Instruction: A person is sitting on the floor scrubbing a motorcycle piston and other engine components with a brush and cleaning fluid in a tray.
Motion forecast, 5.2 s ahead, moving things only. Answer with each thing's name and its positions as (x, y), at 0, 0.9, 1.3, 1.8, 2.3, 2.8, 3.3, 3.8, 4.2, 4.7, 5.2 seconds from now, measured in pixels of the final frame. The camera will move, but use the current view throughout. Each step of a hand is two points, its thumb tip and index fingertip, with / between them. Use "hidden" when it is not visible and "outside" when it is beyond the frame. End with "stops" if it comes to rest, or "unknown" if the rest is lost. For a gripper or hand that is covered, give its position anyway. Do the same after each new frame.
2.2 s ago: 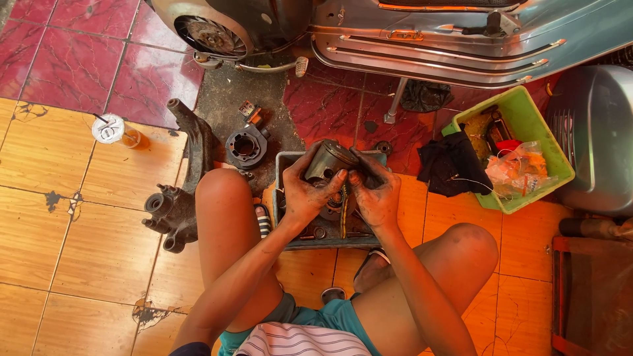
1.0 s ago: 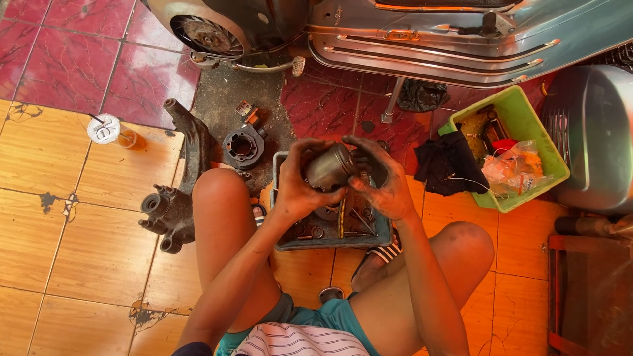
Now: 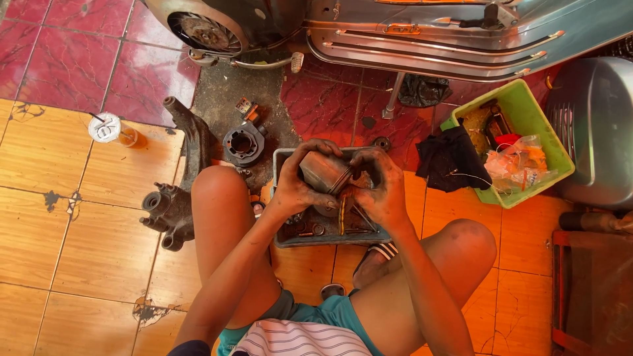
left hand: (343, 203)/(329, 153) (321, 192)/(341, 158) (321, 174)/(335, 154) (334, 162)/(341, 156) (333, 162)/(335, 151) (329, 156)/(330, 147) (322, 154)/(329, 149) (324, 155)/(330, 152) (326, 155)/(332, 151) (319, 157)/(330, 153) (328, 160)/(337, 159)
right hand: (342, 193)/(350, 161) (346, 183)/(348, 177) (346, 172)/(349, 177) (348, 170)/(348, 178) (339, 187)/(341, 176) (330, 183)/(337, 167) (334, 178)/(343, 165) (336, 178)/(343, 168) (336, 177)/(342, 167) (339, 181)/(341, 174) (344, 175)/(345, 179)

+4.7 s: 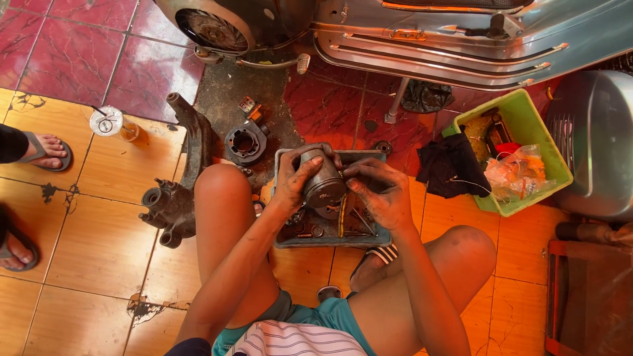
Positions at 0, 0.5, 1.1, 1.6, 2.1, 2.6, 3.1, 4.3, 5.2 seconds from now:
left hand: (326, 157)/(336, 154) (335, 161)/(343, 160) (337, 166)/(342, 156) (342, 171)/(343, 160) (338, 167)/(340, 159) (328, 162)/(328, 151) (325, 163)/(321, 150) (324, 163)/(326, 152) (337, 173)/(342, 163)
right hand: (345, 182)/(346, 175) (350, 176)/(351, 180) (353, 177)/(353, 179) (347, 185)/(348, 187) (347, 176)/(345, 183) (335, 192)/(339, 160) (338, 189)/(341, 155) (352, 178)/(344, 168) (349, 186)/(348, 190)

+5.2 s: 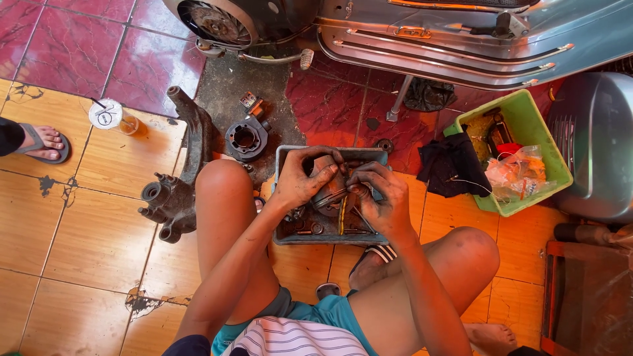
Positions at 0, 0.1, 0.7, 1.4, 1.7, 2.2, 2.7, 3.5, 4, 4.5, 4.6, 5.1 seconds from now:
metal piston: (328, 181) (327, 181) (325, 182) (325, 182) (325, 182) (325, 182) (319, 170) (323, 173) (325, 160) (327, 169) (327, 172) (322, 181)
left hand: (339, 169)/(344, 158) (338, 170)/(343, 159) (339, 168)/(343, 157) (338, 168)/(342, 158) (338, 167)/(342, 157) (338, 169)/(341, 157) (324, 150)/(333, 147) (333, 157)/(338, 151) (324, 146)/(325, 137) (328, 158)/(323, 147) (329, 161)/(324, 149) (328, 172)/(321, 159)
right hand: (351, 182)/(349, 186) (352, 182)/(349, 189) (348, 180)/(344, 187) (346, 182)/(343, 180) (351, 177)/(355, 194) (347, 177)/(359, 196) (342, 173)/(343, 170) (347, 168)/(342, 175) (342, 172)/(345, 149) (345, 181)/(347, 155) (345, 186)/(346, 159) (341, 191)/(339, 165)

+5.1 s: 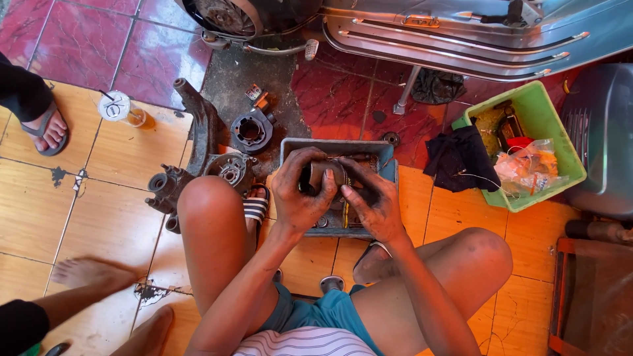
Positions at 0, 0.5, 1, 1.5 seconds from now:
metal piston: (324, 177) (341, 157) (334, 157) (323, 157)
left hand: (330, 169)/(323, 155) (336, 167)/(325, 143) (341, 170)/(328, 139) (339, 167)/(330, 145)
right hand: (343, 188)/(342, 161) (348, 173)/(356, 141) (352, 167)/(355, 135) (380, 164)/(351, 134)

